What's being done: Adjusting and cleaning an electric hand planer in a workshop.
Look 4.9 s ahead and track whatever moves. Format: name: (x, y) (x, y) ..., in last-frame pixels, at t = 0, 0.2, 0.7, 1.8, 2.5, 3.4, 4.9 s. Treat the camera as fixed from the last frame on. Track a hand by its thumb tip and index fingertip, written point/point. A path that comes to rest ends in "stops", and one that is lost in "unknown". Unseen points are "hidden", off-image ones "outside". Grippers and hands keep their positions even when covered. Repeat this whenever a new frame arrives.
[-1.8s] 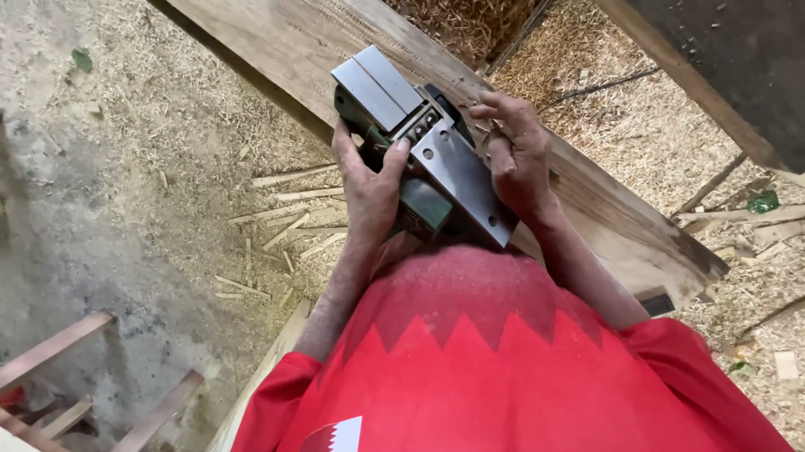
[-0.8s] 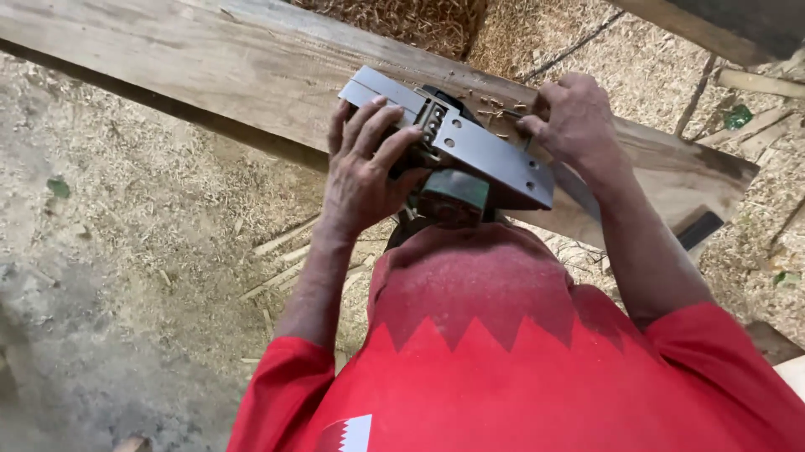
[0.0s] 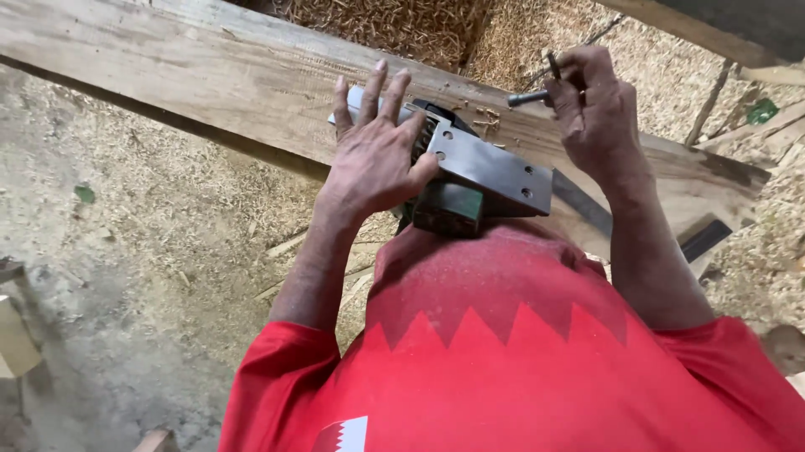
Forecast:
green electric hand planer: (449, 163) (447, 161) (432, 157) (432, 161) (429, 161) (426, 159) (431, 167)
T-handle socket wrench: (536, 94) (505, 90) (433, 106) (412, 116) (410, 118) (407, 122) (397, 136)
left hand: (431, 157)/(413, 119) (416, 178)/(414, 126) (409, 181)/(401, 141) (412, 186)/(407, 147) (405, 181)/(394, 151) (406, 181)/(395, 152) (404, 184)/(395, 159)
right hand: (552, 77)/(564, 71) (520, 83)/(514, 74) (441, 85)/(435, 68) (433, 120)/(418, 108) (416, 104)/(399, 61) (413, 114)/(408, 74) (400, 126)/(386, 93)

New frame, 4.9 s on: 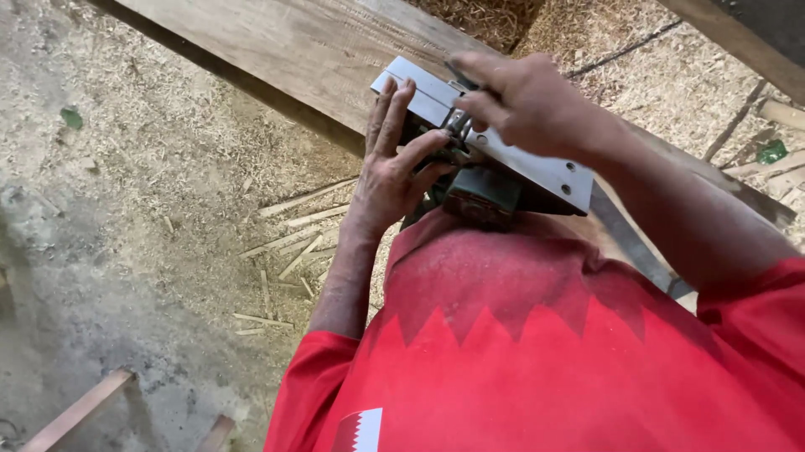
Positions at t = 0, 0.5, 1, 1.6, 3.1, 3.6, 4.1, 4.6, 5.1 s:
green electric hand planer: (482, 151) (470, 172) (482, 163) (477, 142) (486, 145) (485, 144) (484, 145) (486, 144) (491, 147)
T-handle socket wrench: (462, 110) (465, 116) (468, 122) (563, 154) (576, 133) stops
left hand: (449, 164)/(447, 136) (451, 166)/(446, 136) (452, 167)/(426, 117) (442, 119)/(362, 88) (460, 126)/(455, 124) (463, 123)/(456, 121) (460, 125)/(454, 122) (458, 123)/(452, 119) (476, 139)/(476, 125)
right hand: (464, 101)/(454, 64) (448, 102)/(460, 87) (484, 119)/(480, 133) (573, 137)/(575, 134) (497, 88)/(513, 22) (487, 95)/(505, 17) (500, 86)/(516, 13) (509, 89)/(520, 17) (509, 88)/(520, 23)

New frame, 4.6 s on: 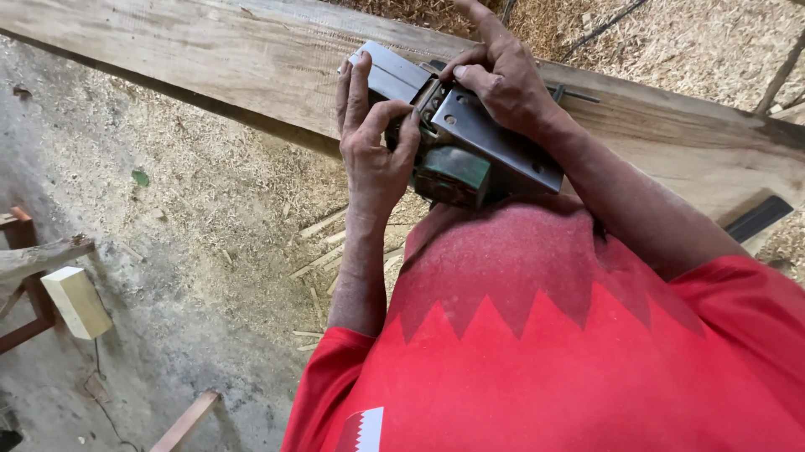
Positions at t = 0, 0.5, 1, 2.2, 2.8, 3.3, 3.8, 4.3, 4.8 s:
green electric hand planer: (450, 129) (456, 131) (450, 133) (447, 142) (444, 145) (445, 147) (443, 149) (436, 151) (433, 146)
left hand: (415, 114)/(409, 112) (434, 126)/(432, 113) (434, 127)/(420, 115) (428, 133)/(415, 121) (426, 135)/(416, 116) (425, 137)/(415, 120) (424, 136)/(413, 118) (405, 143)/(400, 130) (405, 144)/(388, 122)
right hand: (466, 71)/outside (466, 70)/(462, 5) (450, 83)/(447, 78) (427, 89)/(443, 88) (426, 110)/(425, 104) (420, 107)/(431, 101) (422, 105)/(428, 104) (419, 123)/(422, 117) (420, 138)/(431, 116)

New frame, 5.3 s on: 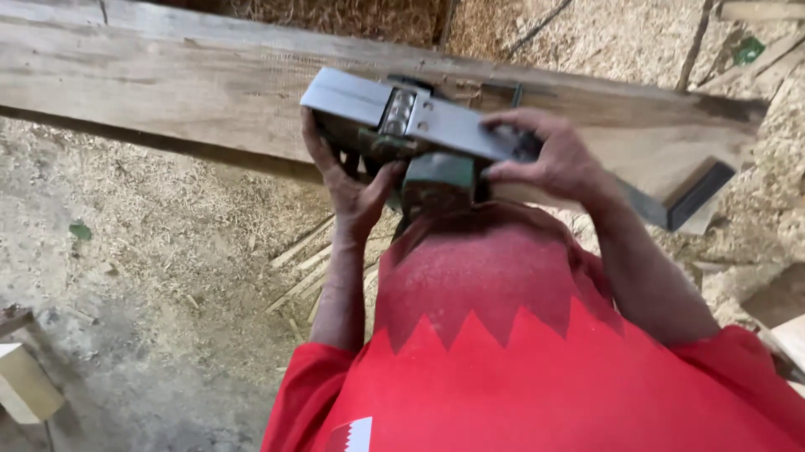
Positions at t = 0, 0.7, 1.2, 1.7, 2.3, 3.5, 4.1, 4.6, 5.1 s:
green electric hand planer: (421, 141) (438, 141) (451, 137) (435, 140) (435, 143) (424, 154) (436, 152) stops
steel try square with black handle: (642, 203) (642, 203) (643, 168) (587, 152) (539, 169) (445, 201) (467, 194) (491, 171) (485, 189)
left hand: (401, 164)/(300, 115) (397, 161)/(344, 132) (422, 152)/(407, 133) (417, 155)/(413, 133) (410, 160)/(382, 128) (411, 165)/(387, 133) stops
right hand: (489, 178)/(486, 124) (599, 142)/(612, 121) (629, 156)/(644, 157) (543, 67)/(538, 75) (441, 82)/(452, 75) (452, 96)/(457, 97) (446, 94)/(454, 79) (449, 90)/(454, 66) (437, 91)/(439, 71)

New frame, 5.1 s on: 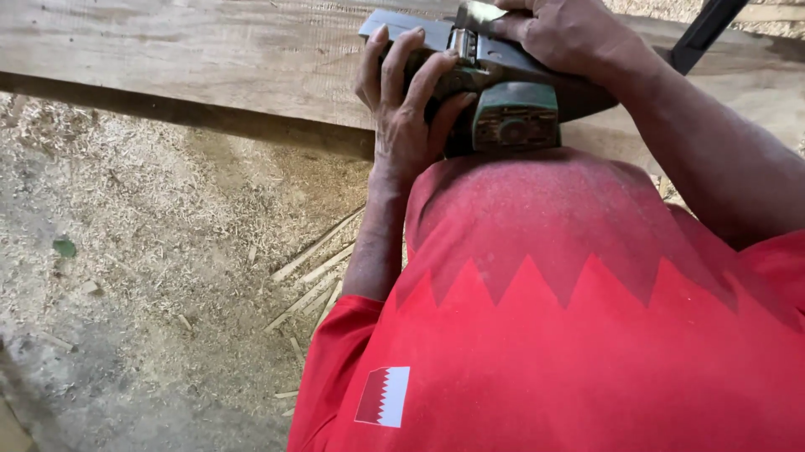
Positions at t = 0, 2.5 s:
green electric hand planer: (491, 75) (507, 63)
left hand: (469, 92)/(450, 56) (472, 76)/(454, 44)

